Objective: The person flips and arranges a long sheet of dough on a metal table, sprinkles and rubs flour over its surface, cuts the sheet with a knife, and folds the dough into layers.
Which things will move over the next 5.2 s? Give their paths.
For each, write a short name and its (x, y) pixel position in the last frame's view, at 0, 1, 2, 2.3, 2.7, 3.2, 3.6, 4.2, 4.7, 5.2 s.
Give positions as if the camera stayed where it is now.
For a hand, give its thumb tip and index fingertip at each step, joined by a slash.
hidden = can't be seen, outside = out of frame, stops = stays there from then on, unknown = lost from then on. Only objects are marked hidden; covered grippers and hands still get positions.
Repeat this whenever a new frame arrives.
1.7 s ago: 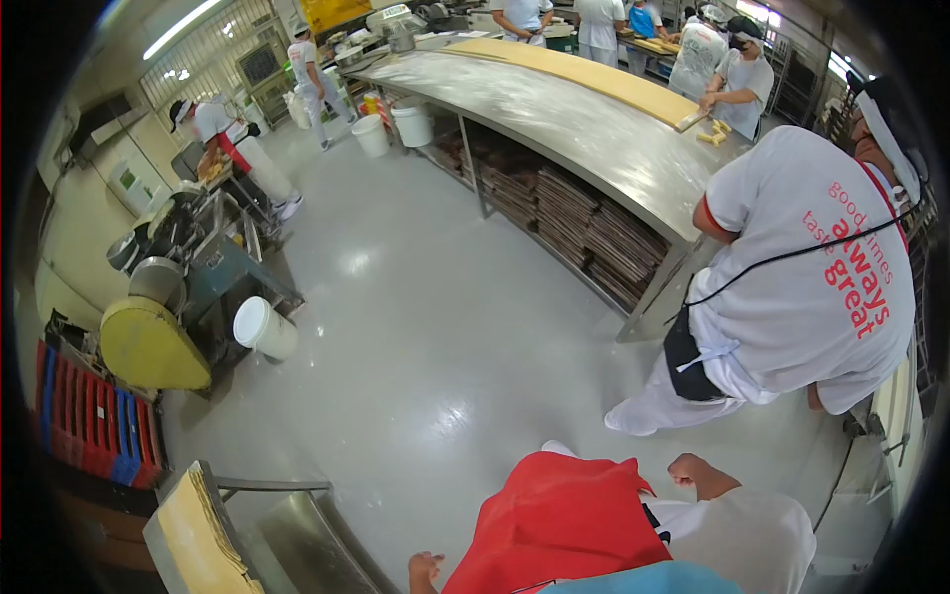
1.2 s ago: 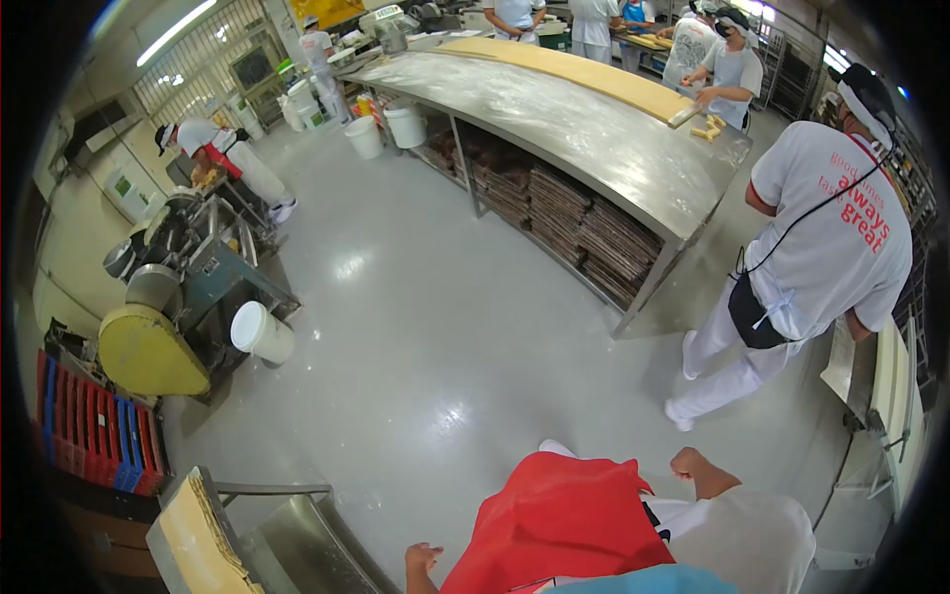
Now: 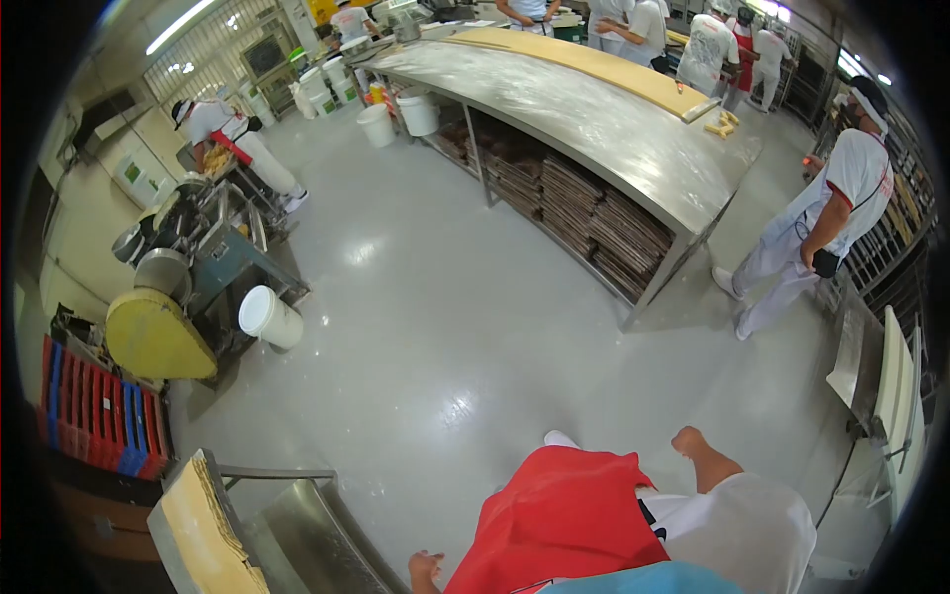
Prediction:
left hand: (444, 556)/(429, 550) (455, 560)/(440, 548) outside outside (599, 589)/(611, 590) outside outside outside outside unknown
right hand: (680, 445)/(679, 452) (678, 419)/(682, 417) (396, 423)/(400, 423) (395, 465)/(393, 463) outside outside outside unknown

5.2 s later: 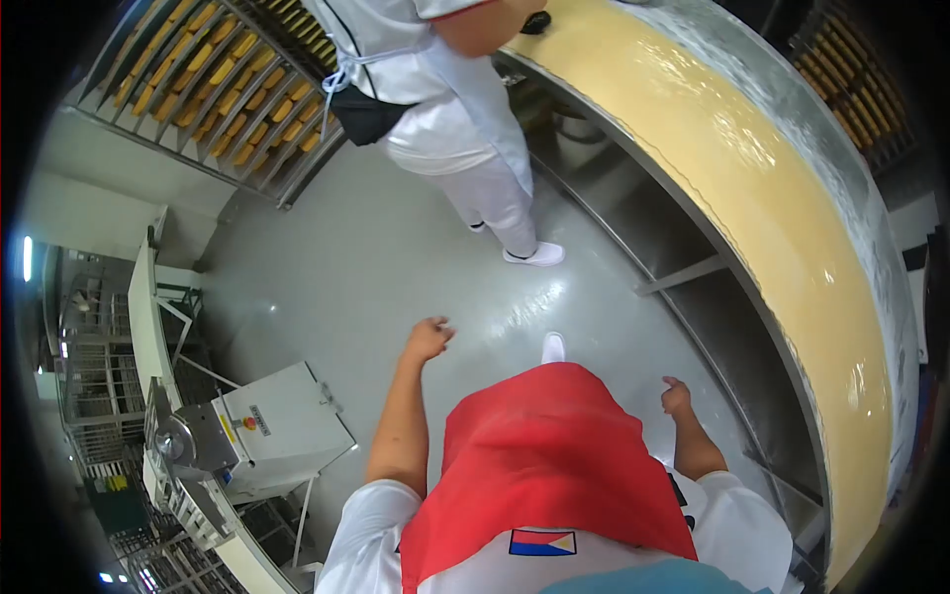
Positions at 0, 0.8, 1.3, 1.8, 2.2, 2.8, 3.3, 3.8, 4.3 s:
small round metal pan of flour: outside outside outside outside outside outside outside (657, 25) outside
left hand: (452, 331)/(445, 322) (472, 280)/(470, 280) (334, 288)/(332, 290) (368, 122)/(373, 127) (467, 3)/(471, 7) outside outside (614, 3)/(619, 7) outside
right hand: (668, 397)/(664, 379) (577, 478)/(589, 468) (601, 398)/(598, 407) (476, 335)/(474, 343) (493, 302)/(487, 302) (471, 269)/(470, 272) outside (633, 14)/(637, 17) (741, 113)/(737, 108)

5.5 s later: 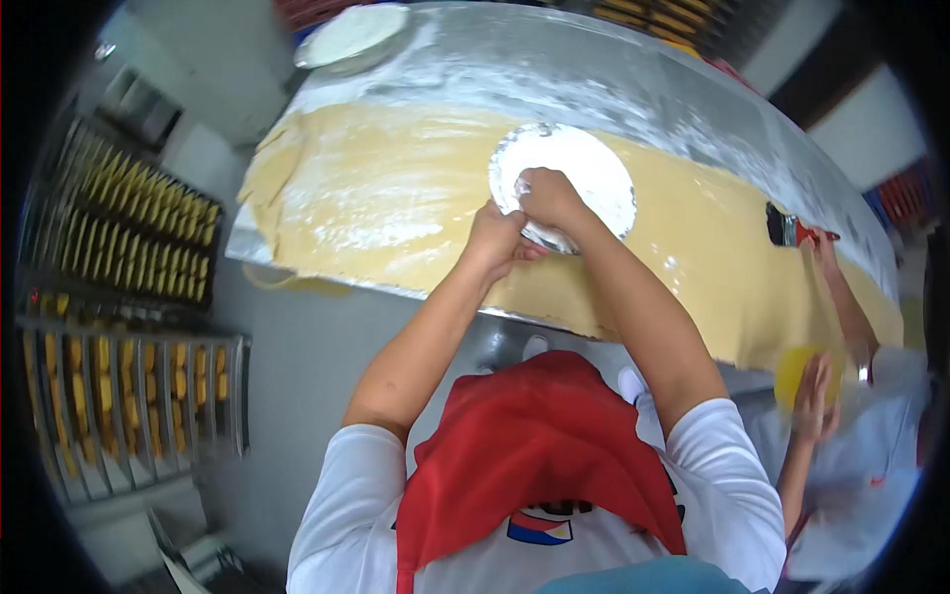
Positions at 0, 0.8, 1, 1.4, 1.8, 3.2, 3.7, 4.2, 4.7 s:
small round metal pan of flour: (564, 186) (594, 222) (511, 184) (432, 274) (627, 233) (708, 127) (715, 123) stops
left hand: (526, 218)/(527, 200) (543, 248)/(544, 231) (466, 230)/(469, 223) (386, 348)/(376, 331) (591, 277)/(583, 261) (702, 143)/(697, 141) (713, 168)/(688, 157) (368, 286)/(355, 284) (271, 245)/(267, 245)
right hand: (520, 200)/(521, 189) (736, 232)/(731, 230) (733, 250)/(726, 244) (738, 211)/(733, 208) (630, 264)/(627, 225) (847, 337)/(845, 333) (846, 304)/(845, 302) (748, 189)/(755, 183) (547, 141)/(533, 122)

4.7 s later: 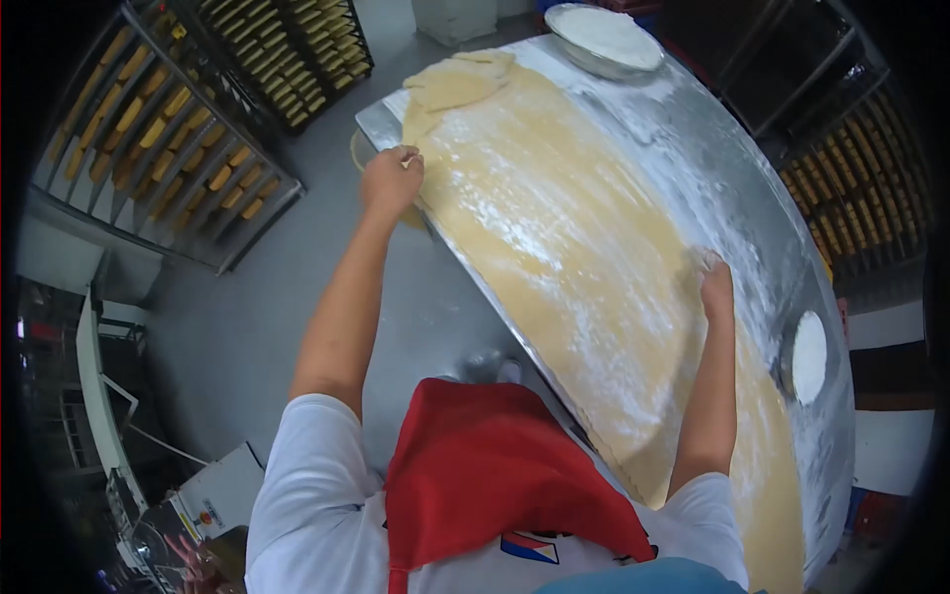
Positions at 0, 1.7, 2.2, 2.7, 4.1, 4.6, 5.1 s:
long yellow dough sheet: (616, 304) (512, 177) (490, 120) (580, 250) (613, 319) (610, 328) (608, 304)
left hand: (417, 158)/(411, 152) (438, 47)/(440, 48) outside (619, 260)/(623, 246) (680, 376)/(681, 378) (493, 227)/(488, 222) (485, 235)/(472, 226)
right hand: (694, 276)/(696, 250) (484, 13)/(489, 4) outside (759, 224)/(752, 224) (772, 412)/(772, 408) (743, 389)/(751, 373) (655, 308)/(658, 289)

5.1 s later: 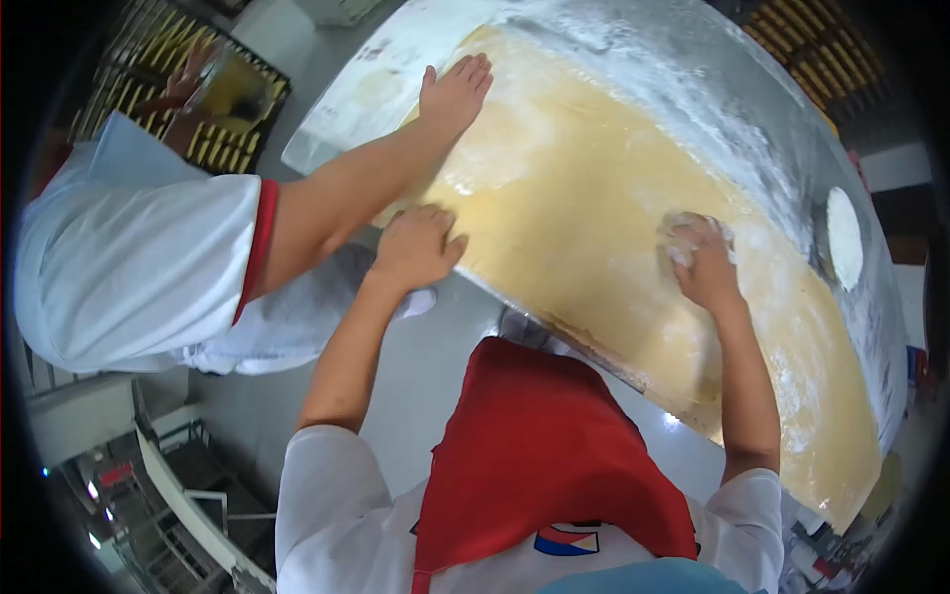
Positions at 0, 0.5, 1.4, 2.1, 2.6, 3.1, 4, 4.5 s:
long yellow dough sheet: (623, 245) (631, 241) (585, 200) (727, 321) (770, 351) (727, 325) (695, 307) (695, 307)
left hand: (462, 240)/(444, 233) (432, 225)/(420, 223) (386, 196)/(373, 195) (672, 269)/(666, 234) (753, 284)/(741, 256) unknown
right hand: (678, 252)/(676, 229) (620, 110)/(623, 98) (602, 75)/(603, 65) (844, 320)/(849, 316) (837, 253)/(834, 251) unknown

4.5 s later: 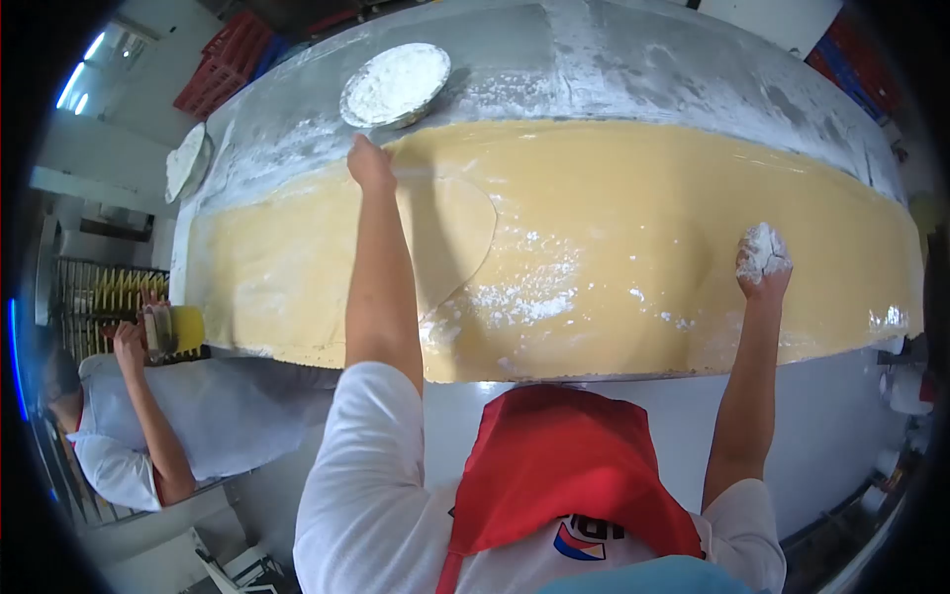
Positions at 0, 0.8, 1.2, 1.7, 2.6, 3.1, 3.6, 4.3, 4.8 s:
small round metal pan of flour: (395, 86) (395, 87) (465, 263) (770, 264) (856, 233) (818, 281) (885, 272) (910, 241) (894, 291)
left hand: (362, 134)/(362, 140) (378, 146)/(389, 141) (465, 379)/(434, 351) (758, 318)/(746, 292) (855, 262)/(848, 259) (821, 342)/(809, 333) (887, 296)/(880, 282) (912, 268)/(907, 262) (895, 340)/(886, 330)
right hand: (774, 230)/(765, 229) (749, 286)/(742, 277) (807, 219)/(804, 211) (776, 252)/(780, 209) (871, 252)/(866, 249) (878, 249)/(877, 245) (881, 270)/(881, 241) (901, 263)/(899, 258) (913, 280)/(912, 280)

